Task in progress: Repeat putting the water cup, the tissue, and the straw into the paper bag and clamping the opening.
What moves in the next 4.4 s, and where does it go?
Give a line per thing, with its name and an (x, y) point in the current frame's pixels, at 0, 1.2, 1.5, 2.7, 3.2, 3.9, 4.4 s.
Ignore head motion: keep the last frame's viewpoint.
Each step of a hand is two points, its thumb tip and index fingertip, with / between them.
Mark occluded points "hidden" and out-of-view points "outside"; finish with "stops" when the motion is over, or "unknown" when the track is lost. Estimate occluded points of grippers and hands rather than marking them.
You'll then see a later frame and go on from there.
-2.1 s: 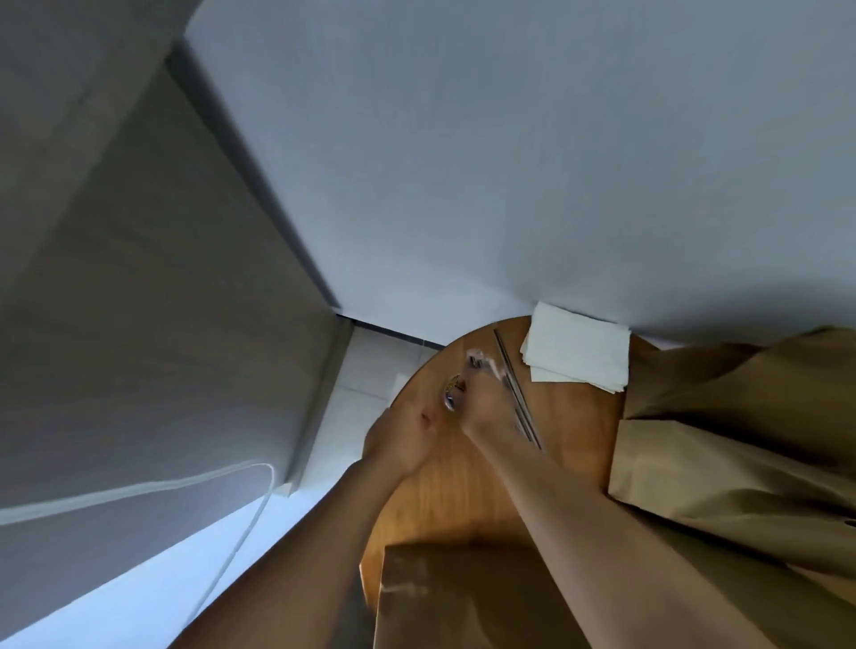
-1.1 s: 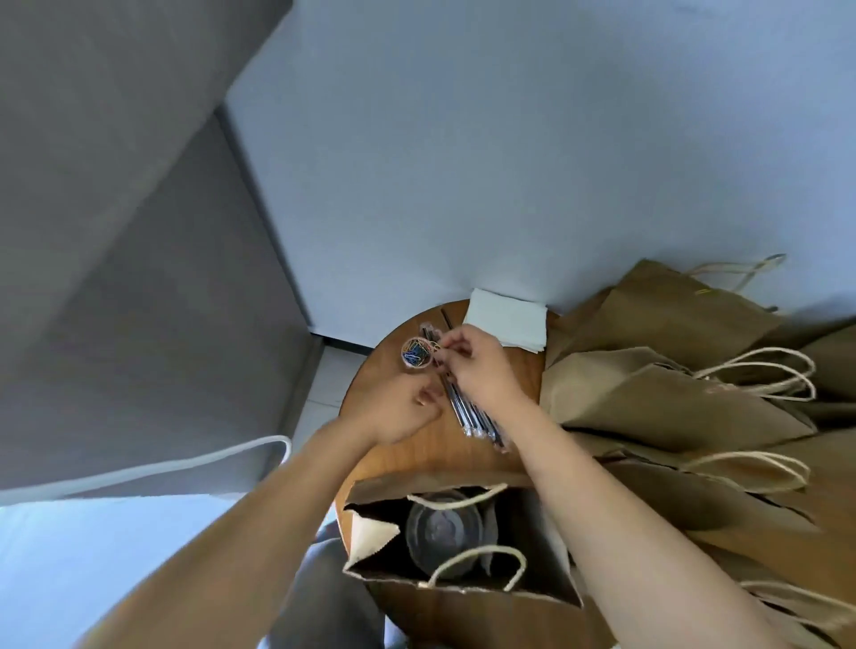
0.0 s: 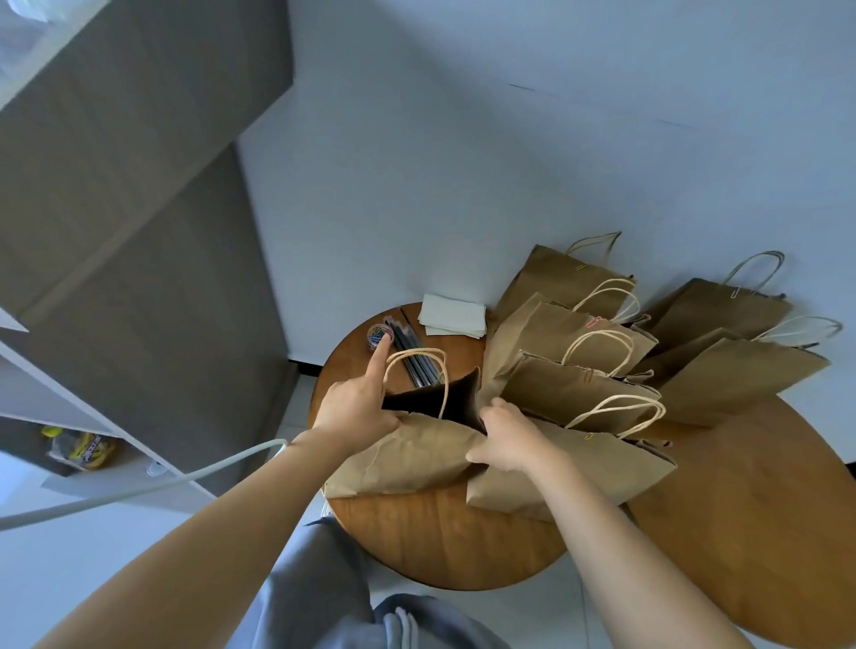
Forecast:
brown paper bag: (405, 442) (404, 452) (394, 453) (400, 448) (394, 450) (396, 444) (396, 467)
left hand: (398, 414)/(387, 327) (400, 405)/(393, 408) (409, 403)/(402, 410) (408, 397)/(409, 398) (399, 394)/(399, 402) (372, 404)/(374, 407) (368, 429)/(369, 431)
right hand: (468, 449)/(479, 436) (457, 414)/(461, 421) (434, 429)/(425, 433) (419, 383)/(409, 385) (412, 392)/(400, 389) (443, 423)/(454, 368) (453, 451)/(463, 448)

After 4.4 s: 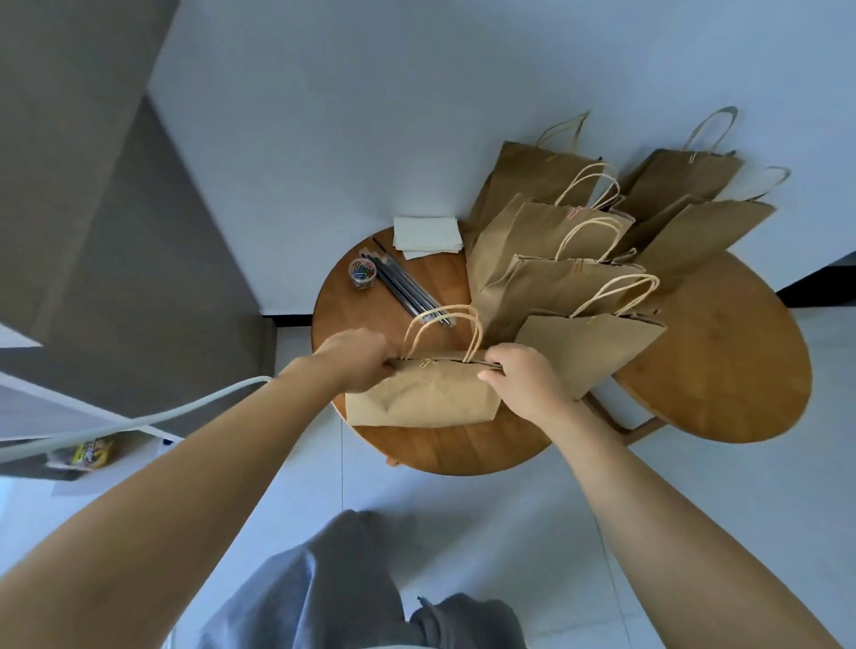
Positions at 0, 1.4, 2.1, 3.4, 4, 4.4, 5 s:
brown paper bag: (425, 389) (796, 398) (723, 307) (710, 283) stops
yellow paper clip: (427, 364) outside (761, 262) hidden hidden hidden hidden
left hand: (397, 363)/(396, 364) outside/(840, 348) (741, 265)/(731, 263) (758, 287)/(743, 266) (469, 442)/(455, 419) outside outside
right hand: (480, 363)/(486, 358) outside (817, 270)/(815, 268) (761, 289)/(757, 282) (489, 448)/(472, 441) outside outside

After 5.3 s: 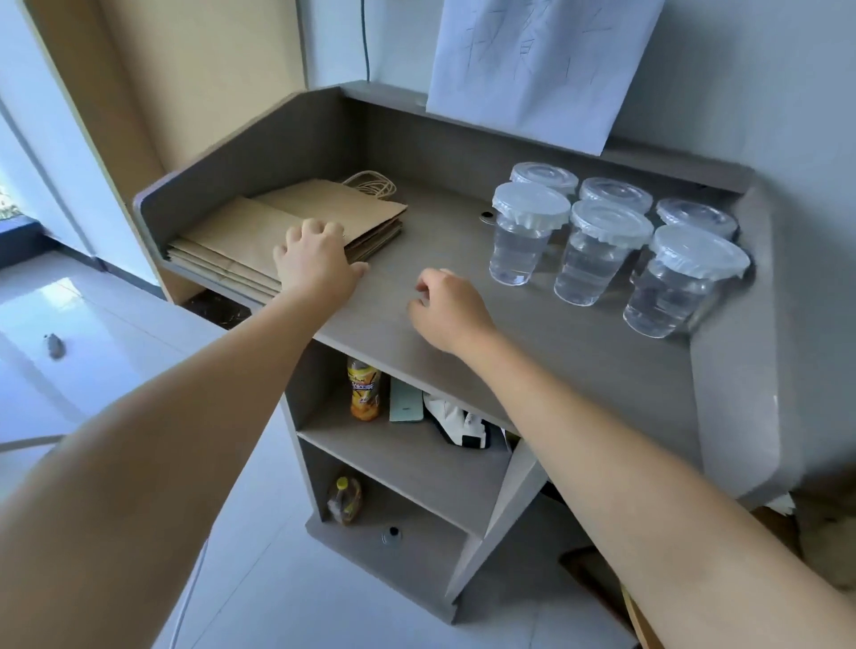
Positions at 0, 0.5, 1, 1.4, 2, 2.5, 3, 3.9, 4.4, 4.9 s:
brown paper bag: (294, 221) (294, 221) (363, 240) (429, 325) (693, 639) outside outside outside outside (733, 603)
left hand: (363, 256)/(337, 229) (319, 241)/(315, 250) (389, 262)/(384, 270) (400, 282)/(347, 266) outside/(713, 646) outside outside outside (700, 641)/(682, 608) (738, 551)/(717, 564)
right hand: (419, 299)/(419, 291) (376, 278)/(376, 278) (394, 261)/(396, 251) (484, 364)/(470, 343) outside outside outside outside outside (850, 629)/(842, 628)

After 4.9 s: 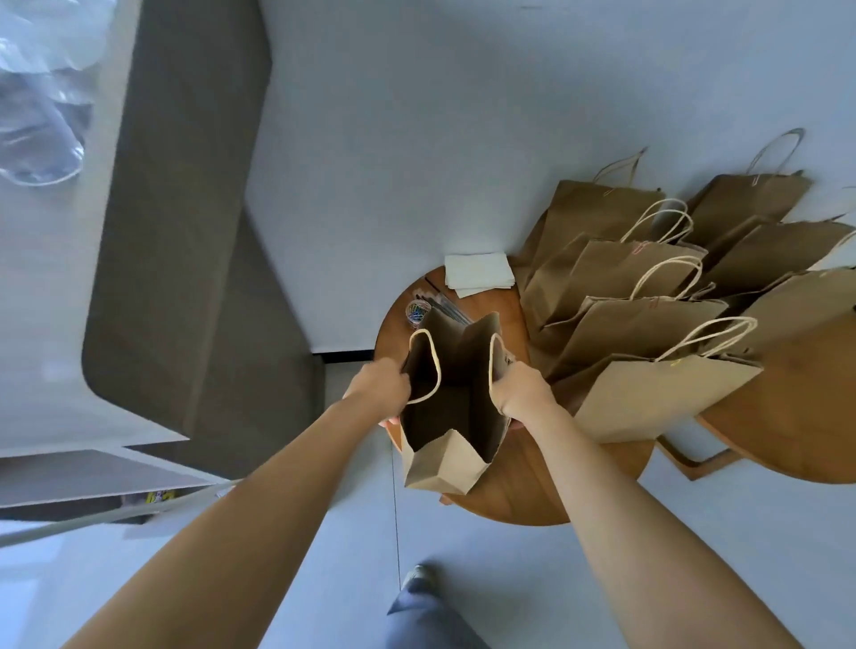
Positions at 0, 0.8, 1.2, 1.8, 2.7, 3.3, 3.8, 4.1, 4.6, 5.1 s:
brown paper bag: (451, 399) (433, 441) (407, 441) (407, 441) (407, 441) (407, 441) (407, 441) (440, 438) (459, 389) (455, 362)
clear lidded water cup: (109, 95) (109, 95) (109, 95) (97, 99) (129, 155) outside (414, 595) (532, 484) (548, 339) (569, 315)
left hand: (401, 373)/(395, 392) (351, 451)/(347, 447) outside (42, 191)/outside (119, 209)/(76, 156) outside outside/(395, 595) (475, 506)/(466, 423) (486, 405)/(476, 409) (504, 384)/(454, 394)
right hand: (498, 384)/(499, 384) (426, 437)/(418, 459) outside/(17, 488) outside outside outside outside/(374, 546) (506, 557)/(541, 383) (545, 368)/(543, 255) (588, 342)/(548, 244)

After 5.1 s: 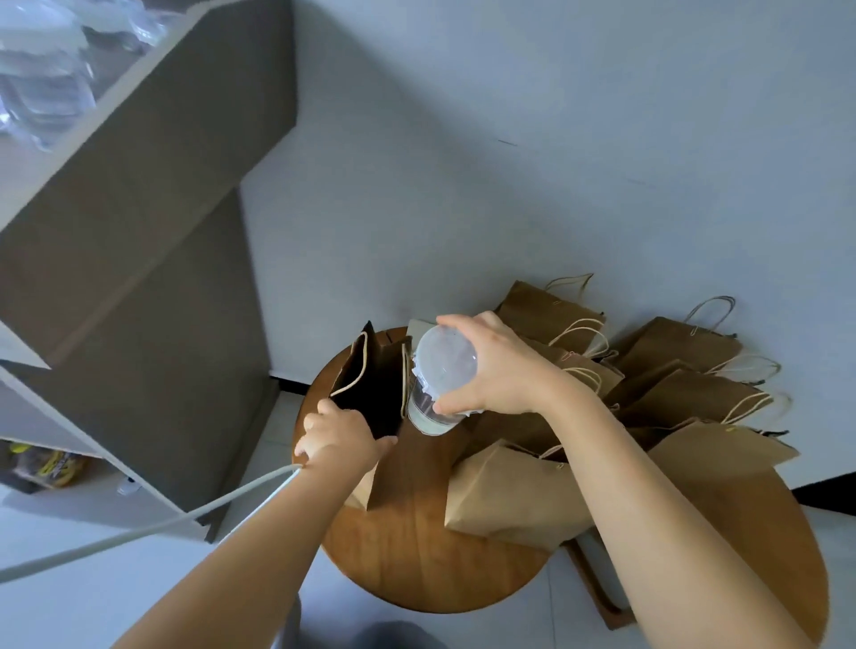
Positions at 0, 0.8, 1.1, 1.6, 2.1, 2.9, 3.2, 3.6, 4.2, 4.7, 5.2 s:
brown paper bag: (370, 408) (377, 437) (384, 433) (388, 443) (390, 441) (368, 442) (368, 442) (372, 456) stops
clear lidded water cup: (441, 377) (399, 340) (424, 356) (405, 351) (378, 427) (361, 437) (377, 431) stops
left hand: (392, 434)/(346, 431) (342, 462)/(355, 371) (350, 430)/(345, 374) (381, 449)/(359, 368) (373, 459)/(363, 372) (354, 447)/(348, 358) (336, 362)/(333, 376) (358, 322)/(363, 318) (390, 336)/(385, 347) (393, 337)/(396, 342) (394, 330)/(400, 331)
right hand: (437, 400)/(436, 311) (385, 355)/(412, 294) (408, 359)/(431, 305) (388, 366)/(417, 304) (372, 454)/(378, 394) (352, 428)/(355, 402) (409, 361)/(402, 362) (431, 330)/(426, 331) (417, 342)/(413, 348) (419, 345)/(417, 347) (431, 332)/(429, 336)

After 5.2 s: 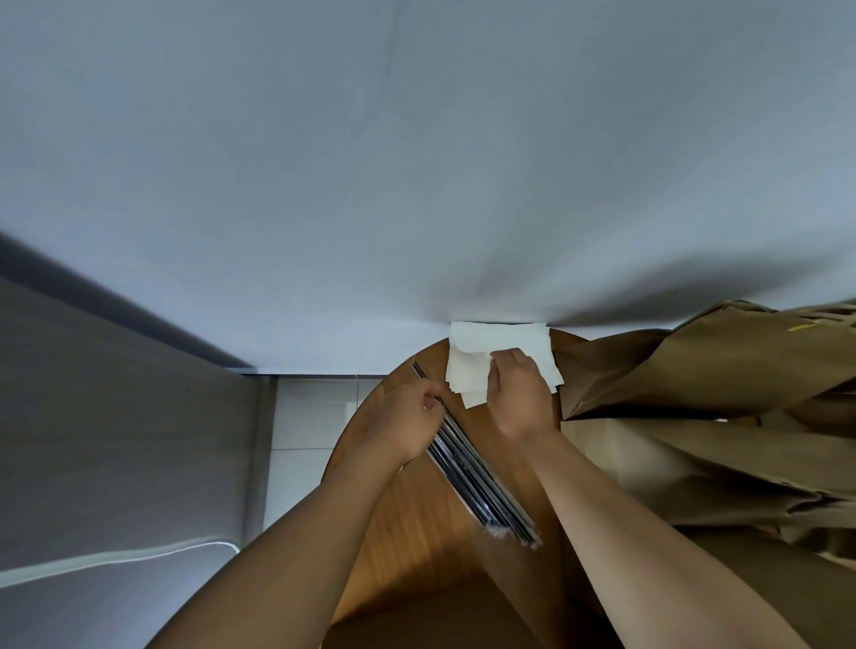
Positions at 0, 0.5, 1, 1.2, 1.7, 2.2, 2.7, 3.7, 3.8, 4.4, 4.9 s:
brown paper bag: (448, 618) (448, 618) (448, 618) (448, 618) (448, 618) (448, 618) (448, 618) (448, 618) (448, 618) (437, 608) (432, 606)
white tissue: (492, 368) (441, 435) (398, 425) (401, 426) (405, 440) (450, 442) (468, 427) outside outside hidden hidden
black wrapped straw: hidden hidden (459, 450) (460, 452) (456, 441) (468, 430) (475, 461) outside outside hidden hidden
left hand: (435, 395)/(443, 383) (425, 400)/(426, 386) (373, 396)/(371, 387) (375, 401)/(374, 393) (381, 409)/(380, 399) (451, 410)/(458, 421) (449, 428)/(469, 420) outside outside outside outside
right hand: (498, 368)/(493, 370) (471, 387)/(458, 397) (461, 438)/(463, 447) (471, 444)/(468, 451) (459, 443)/(466, 451) (466, 463)/(481, 469) (467, 493)/(484, 492) unknown

